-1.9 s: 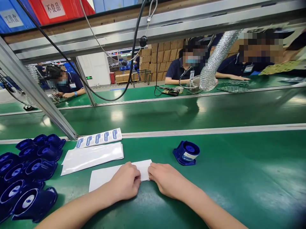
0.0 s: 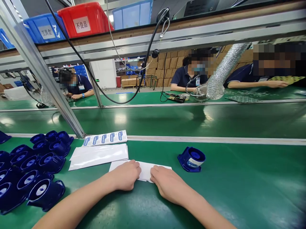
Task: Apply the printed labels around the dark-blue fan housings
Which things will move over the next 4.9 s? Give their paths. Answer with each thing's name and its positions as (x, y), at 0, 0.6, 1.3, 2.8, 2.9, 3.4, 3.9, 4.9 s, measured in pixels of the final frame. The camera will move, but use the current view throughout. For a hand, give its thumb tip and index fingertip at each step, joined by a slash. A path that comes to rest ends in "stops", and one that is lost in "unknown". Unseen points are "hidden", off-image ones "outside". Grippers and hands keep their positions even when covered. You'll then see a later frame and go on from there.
white label backing sheet: (142, 171) (148, 176) (152, 175) (148, 173) (149, 173) (152, 172) (153, 172) (129, 165)
left hand: (134, 178)/(135, 179) (135, 184)/(134, 185) (128, 177)/(127, 180) (136, 174)/(133, 177) (136, 175)/(132, 178) (136, 174)/(132, 177) (136, 175)/(132, 177) (110, 158)/(108, 159)
right hand: (154, 176)/(155, 181) (152, 180)/(152, 185) (151, 177)/(152, 183) (164, 178)/(167, 186) (166, 179)/(168, 186) (173, 180)/(174, 184) (177, 182)/(183, 176) (155, 162)/(153, 167)

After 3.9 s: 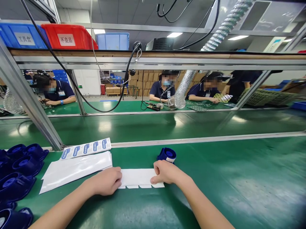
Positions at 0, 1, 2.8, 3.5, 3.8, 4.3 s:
white label backing sheet: (136, 177) (112, 175) (83, 178) stops
dark-blue fan housing: (12, 220) (12, 220) (131, 181) (131, 188) (129, 185) (129, 185)
blue and white printed label: hidden (135, 175) hidden (134, 149) (128, 154) (134, 149)
blue and white printed label: hidden (121, 173) (97, 174) stops
left hand: (119, 183)/(115, 187) (92, 169)/(91, 171) (139, 202)/(129, 177) (141, 212)/(128, 172) (136, 201)/(122, 170) (138, 207)/(125, 170)
right hand: (156, 183)/(160, 176) (136, 167)/(135, 171) unknown

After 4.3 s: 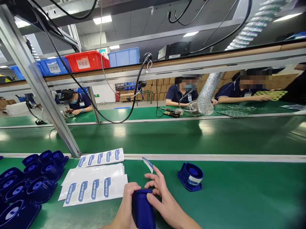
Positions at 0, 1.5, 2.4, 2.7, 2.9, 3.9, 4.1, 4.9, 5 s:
dark-blue fan housing: (143, 209) (143, 199) (140, 196) stops
blue and white printed label: (148, 165) (155, 160) (159, 191) (156, 202) (154, 203) stops
left hand: outside/(138, 189) outside/(140, 184) (152, 219)/(138, 180) (154, 222)/(140, 182) (155, 223)/(140, 182) stops
right hand: (149, 190)/(152, 168) (149, 191)/(159, 165) (165, 189)/(165, 189) (160, 196)/(162, 202) (158, 198)/(159, 204) stops

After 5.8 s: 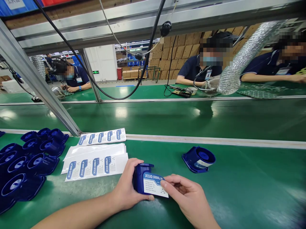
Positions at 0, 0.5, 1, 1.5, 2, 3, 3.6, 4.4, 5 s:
dark-blue fan housing: (142, 178) (141, 178) (142, 179) (142, 179) (150, 187) (146, 172) (147, 176) (148, 182) (149, 186)
blue and white printed label: (156, 184) (156, 184) (155, 184) (155, 184) (159, 193) (153, 170) (151, 176) (152, 182) (152, 186)
left hand: (157, 203)/(143, 163) (157, 203)/(143, 163) (157, 203)/(143, 163) (158, 204)/(144, 165) (154, 199)/(153, 176) (158, 192)/(136, 162) (149, 189)/(141, 161) (147, 191)/(146, 176) (150, 196)/(146, 181)
right hand: (161, 180)/(162, 184) (161, 180)/(161, 183) (160, 180)/(160, 183) (162, 179)/(164, 163) (150, 194)/(150, 170) (147, 194)/(159, 156) (153, 200)/(149, 164) (151, 197)/(148, 168) (153, 203)/(147, 170)

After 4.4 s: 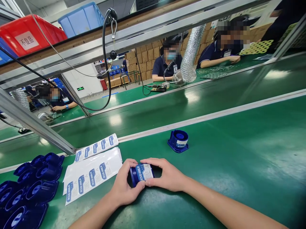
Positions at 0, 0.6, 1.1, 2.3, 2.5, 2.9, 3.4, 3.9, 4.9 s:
dark-blue fan housing: (142, 174) (142, 177) (143, 180) (142, 182) (144, 183) (143, 186) (141, 184) (141, 182) (143, 186)
blue and white printed label: (144, 172) (145, 176) (146, 180) (146, 183) (148, 184) (148, 190) (145, 185) (144, 183) (145, 189)
left hand: (142, 182)/(138, 169) (145, 184)/(138, 174) (146, 185)/(138, 175) (138, 170)/(139, 162) (138, 174)/(140, 167) (138, 178)/(139, 170) (134, 171)/(137, 164) (135, 176)/(137, 164) (127, 173)/(132, 162)
right hand: (146, 186)/(140, 163) (147, 189)/(139, 164) (147, 190)/(140, 166) (143, 199)/(136, 176) (143, 200)/(137, 179) (140, 179)/(141, 179) (140, 198)/(138, 179) (137, 195)/(143, 182) (146, 175)/(138, 174)

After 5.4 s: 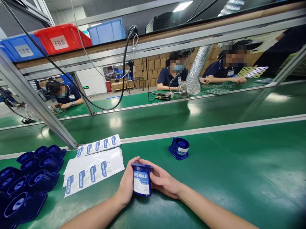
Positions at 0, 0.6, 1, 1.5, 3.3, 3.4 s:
dark-blue fan housing: (142, 179) (141, 182) (141, 178) (143, 173) (159, 154) (158, 155)
blue and white printed label: (141, 182) (140, 187) (140, 188) (139, 174) (164, 155) (162, 155)
left hand: (130, 164)/(138, 159) (130, 169)/(135, 160) (137, 172)/(140, 164) (143, 174)/(141, 160) unknown
right hand: (149, 173)/(138, 161) (148, 179)/(140, 167) (143, 177)/(140, 166) (146, 171)/(144, 161) (156, 155)/(160, 144) (153, 156)/(156, 145)

